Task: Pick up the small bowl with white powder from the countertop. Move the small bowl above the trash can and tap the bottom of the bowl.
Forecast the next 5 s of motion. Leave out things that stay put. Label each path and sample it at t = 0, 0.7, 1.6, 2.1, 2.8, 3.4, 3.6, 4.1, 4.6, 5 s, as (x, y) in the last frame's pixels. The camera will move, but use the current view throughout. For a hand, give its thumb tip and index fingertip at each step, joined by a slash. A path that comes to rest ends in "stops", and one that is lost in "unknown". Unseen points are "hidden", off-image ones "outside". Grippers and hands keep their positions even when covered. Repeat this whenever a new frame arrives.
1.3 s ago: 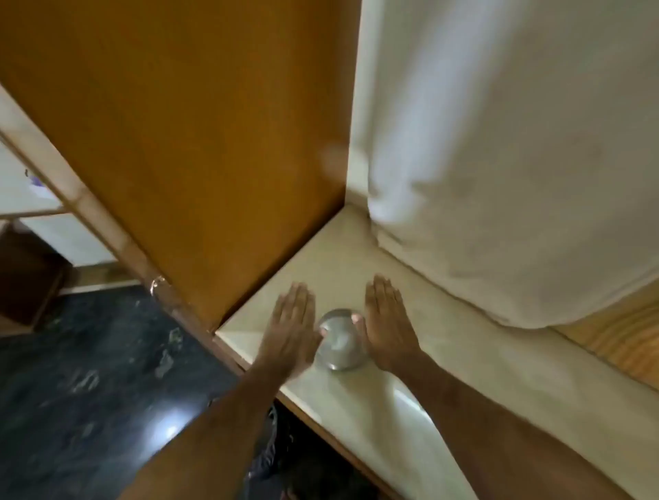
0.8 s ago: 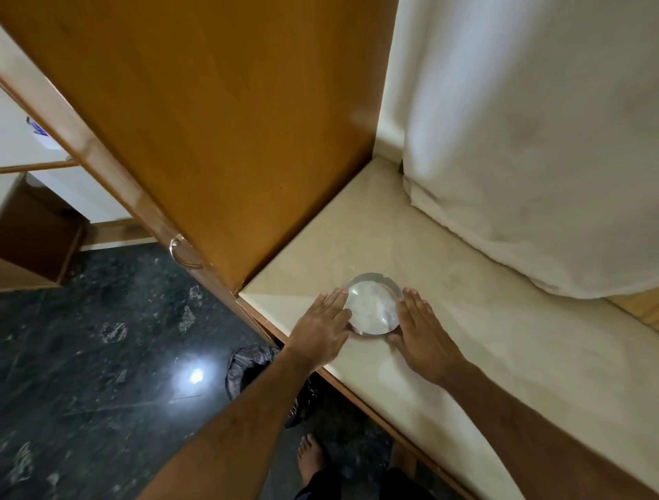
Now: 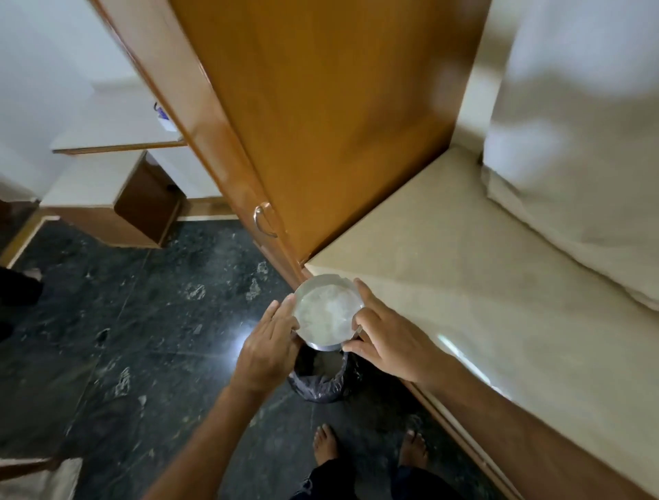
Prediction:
small round steel bowl: (327, 311) (315, 365) (317, 350) (321, 353) (326, 358) (327, 359) (327, 360) (328, 358) (325, 362) (320, 357)
left hand: (301, 335)/(295, 324) (297, 376)/(299, 355) (303, 344)/(311, 349) (304, 350)/(312, 351) (309, 356)/(319, 359) (310, 357)/(317, 358) (311, 359)/(316, 359) (309, 356)/(319, 361) (309, 357)/(318, 362) (310, 352)/(313, 364)
right hand: (349, 358)/(364, 338) (330, 387)/(332, 371) (318, 349)/(332, 333) (308, 375)/(323, 347) (299, 380)/(311, 348) (312, 367)/(328, 344) (305, 366)/(321, 344) (301, 380)/(314, 352) (306, 378)/(319, 350) (339, 347)/(346, 355)

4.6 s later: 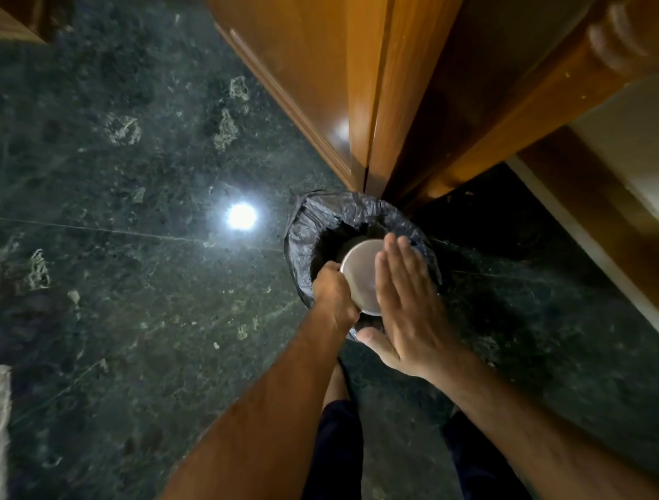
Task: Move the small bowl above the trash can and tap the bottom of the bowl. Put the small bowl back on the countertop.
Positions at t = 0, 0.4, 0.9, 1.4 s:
small round steel bowl: (377, 276) (380, 275) (431, 302) hidden
left hand: (344, 265)/(361, 272) (354, 262)/(361, 288) (480, 410)/(354, 224) unknown
right hand: (351, 325)/(375, 259) (424, 254)/(425, 266) (469, 278)/(457, 258) unknown

